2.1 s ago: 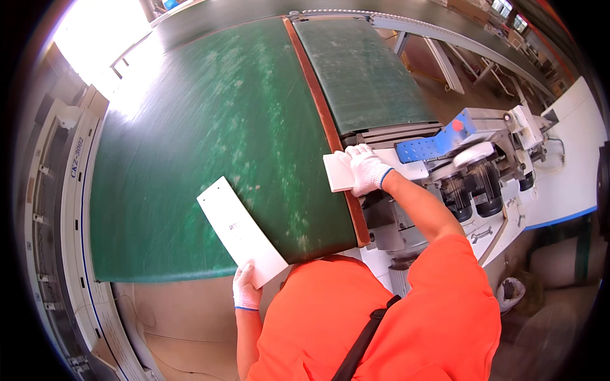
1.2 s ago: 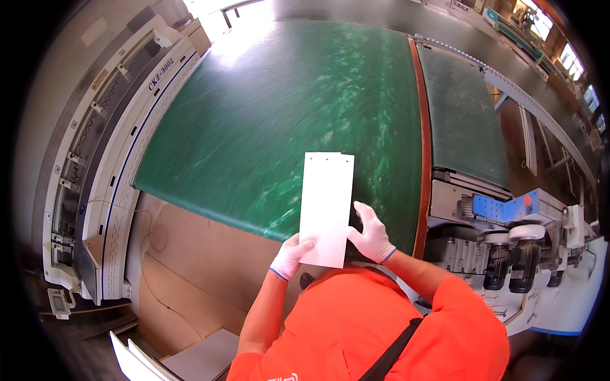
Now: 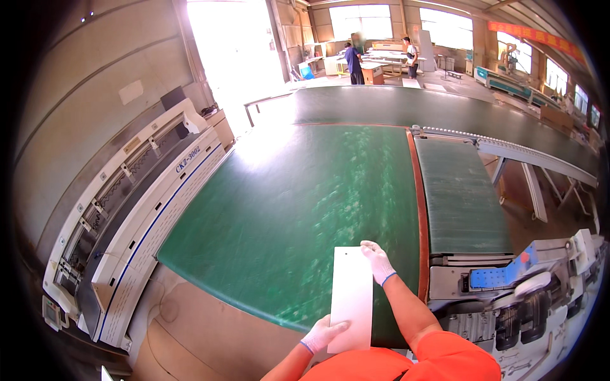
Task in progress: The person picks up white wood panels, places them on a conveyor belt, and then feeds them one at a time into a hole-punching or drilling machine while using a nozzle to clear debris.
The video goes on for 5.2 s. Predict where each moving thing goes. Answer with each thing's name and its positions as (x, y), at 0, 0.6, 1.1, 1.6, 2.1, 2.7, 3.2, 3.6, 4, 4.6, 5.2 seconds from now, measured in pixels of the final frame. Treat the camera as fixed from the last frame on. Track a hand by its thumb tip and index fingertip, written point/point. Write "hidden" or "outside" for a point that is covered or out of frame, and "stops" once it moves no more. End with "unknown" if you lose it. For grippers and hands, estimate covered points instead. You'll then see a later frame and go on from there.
stack of small white panels: (352, 298) (336, 298) (338, 305) (329, 307) (326, 303) (323, 303) (322, 302) (322, 302) (321, 302) (312, 305) (310, 320)
small white panel with label: hidden hidden hidden hidden hidden hidden hidden hidden (491, 291) (460, 283) (332, 314)
left hand: (346, 323)/(346, 316) (309, 322)/(315, 316) (314, 335)/(316, 326) (310, 339)/(312, 331) (312, 336)/(315, 330) (310, 336)/(313, 330) (308, 334)/(313, 330) (307, 334)/(311, 330) (307, 334)/(310, 329) (299, 338)/(303, 333) (290, 356)/(299, 346)
right hand: (364, 246)/(362, 245) (376, 262)/(377, 263) (381, 267)/(379, 274) (383, 278)/(388, 271) (375, 282)/(381, 272) (377, 284)/(382, 275) (383, 287)/(388, 279) (397, 291)/(403, 280) (407, 294)/(415, 280) (447, 299)/(446, 265) (323, 351)/(295, 344)

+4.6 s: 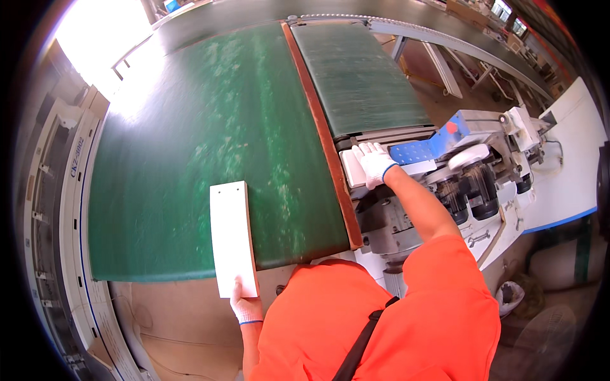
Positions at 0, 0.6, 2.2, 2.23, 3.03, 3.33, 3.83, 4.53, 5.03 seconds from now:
stack of small white panels: (233, 239) (238, 256) (258, 215) (259, 218) (254, 233) (244, 222) (236, 168) (223, 142) (213, 149)
small white panel with label: (383, 165) (245, 248) hidden hidden hidden hidden hidden hidden hidden
left hand: (238, 281)/(240, 272) (240, 305)/(244, 288) (235, 248)/(222, 236) (233, 252)/(224, 238) (238, 277)/(241, 264) (226, 263)/(230, 254) (219, 203)/(228, 199) (209, 170)/(217, 169) (200, 177)/(208, 175)
right hand: (373, 184)/(360, 148) (265, 287)/(234, 293) (296, 190)/(294, 171) (297, 190)/(295, 175) (288, 190)/(291, 180) (344, 179)/(347, 174) (373, 175)/(398, 163) (373, 177)/(404, 165) (372, 176)/(404, 164)

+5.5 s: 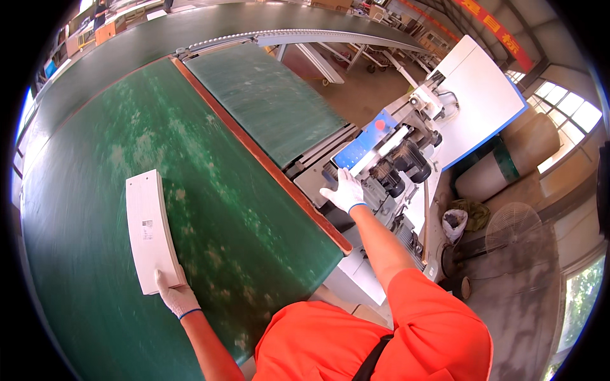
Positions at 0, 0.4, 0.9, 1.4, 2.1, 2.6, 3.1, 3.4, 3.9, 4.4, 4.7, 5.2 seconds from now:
stack of small white panels: (150, 231) (154, 246) (188, 276) (224, 303) (225, 306) (235, 292) (233, 284) (233, 284) (230, 280) (231, 270) (227, 282) (226, 279)
small white panel: (379, 152) (346, 170) (309, 198) (224, 309) hidden hidden hidden hidden hidden hidden hidden hidden
left hand: (156, 271)/(158, 263) (163, 287)/(166, 278) (204, 322)/(199, 312) (232, 368)/(223, 338) (234, 355)/(224, 342) (235, 339)/(225, 325) (230, 328)/(223, 316) (230, 329)/(223, 317) (229, 324)/(222, 312) (227, 319)/(220, 309) (227, 333)/(224, 318) (222, 331)/(218, 317)
right hand: (325, 190)/(343, 168) (336, 200)/(327, 176) (302, 225)/(268, 197) (260, 351)/(232, 366) (230, 250)/(218, 241) (252, 239)/(239, 230) (247, 226)/(244, 224) (246, 222)/(246, 223) (244, 220)/(245, 218) (248, 213)/(245, 212) (237, 224)/(236, 222) (236, 221)/(236, 222)

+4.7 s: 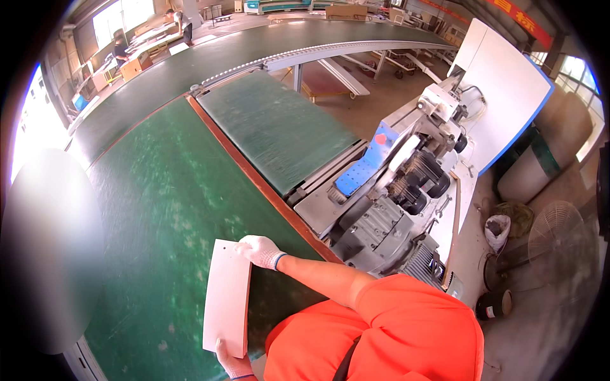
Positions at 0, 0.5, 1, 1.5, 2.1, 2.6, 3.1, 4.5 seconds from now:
stack of small white panels: (228, 297) (227, 294) (227, 293) (227, 293) (242, 293) (258, 299) (266, 303) (309, 313)
left hand: (220, 339)/(224, 327) (215, 337)/(219, 325) (215, 336)/(218, 324) (213, 336)/(217, 325) (222, 336)/(220, 321) (234, 344)/(228, 325) (240, 346)/(234, 329) (286, 356)/(276, 340)
right hand: (240, 247)/(243, 246) (238, 245)/(242, 246) (241, 244)/(244, 246) (244, 244)/(245, 246) (274, 246)/(276, 244) (314, 239)/(289, 248) (322, 244)/(303, 255) (350, 253)/(340, 264)

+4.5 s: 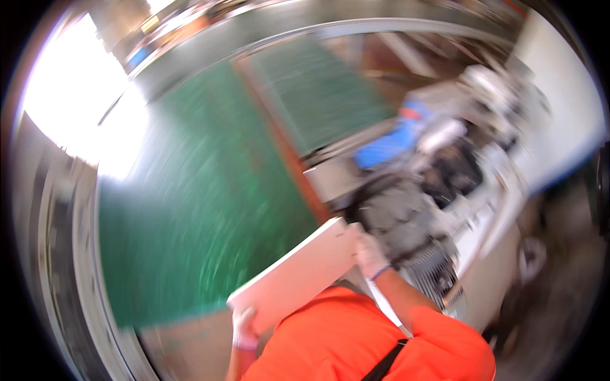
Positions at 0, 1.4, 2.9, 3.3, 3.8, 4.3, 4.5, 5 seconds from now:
stack of small white panels: (294, 274) (197, 308) hidden hidden hidden hidden hidden hidden
left hand: (255, 308)/(255, 290) outside outside outside outside outside outside outside
right hand: (356, 226)/(345, 235) (212, 303)/(217, 296) outside outside outside outside/(129, 380) outside outside

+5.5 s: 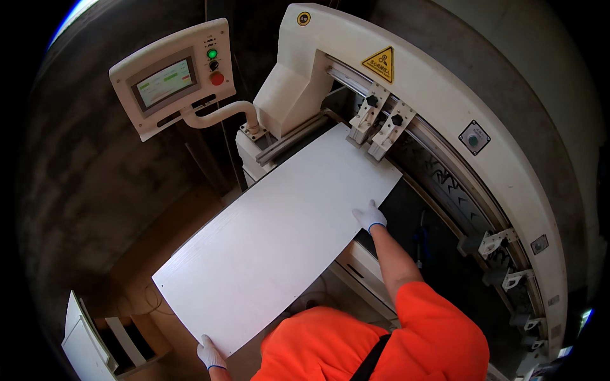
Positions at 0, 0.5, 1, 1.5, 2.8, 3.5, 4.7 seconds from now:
large white panel: (276, 238) (275, 236) (274, 235) (270, 236) (201, 176) stops
blue air blow gun with hose: (420, 242) (420, 242) (420, 242) (418, 241) outside outside outside
left hand: (203, 335)/(209, 337) (203, 332)/(210, 334) (203, 331)/(208, 332) (201, 329)/(205, 335) outside outside outside
right hand: (356, 212)/(373, 200) (462, 128)/(473, 131) (470, 135)/(474, 132) (416, 258)/(424, 246) outside outside outside

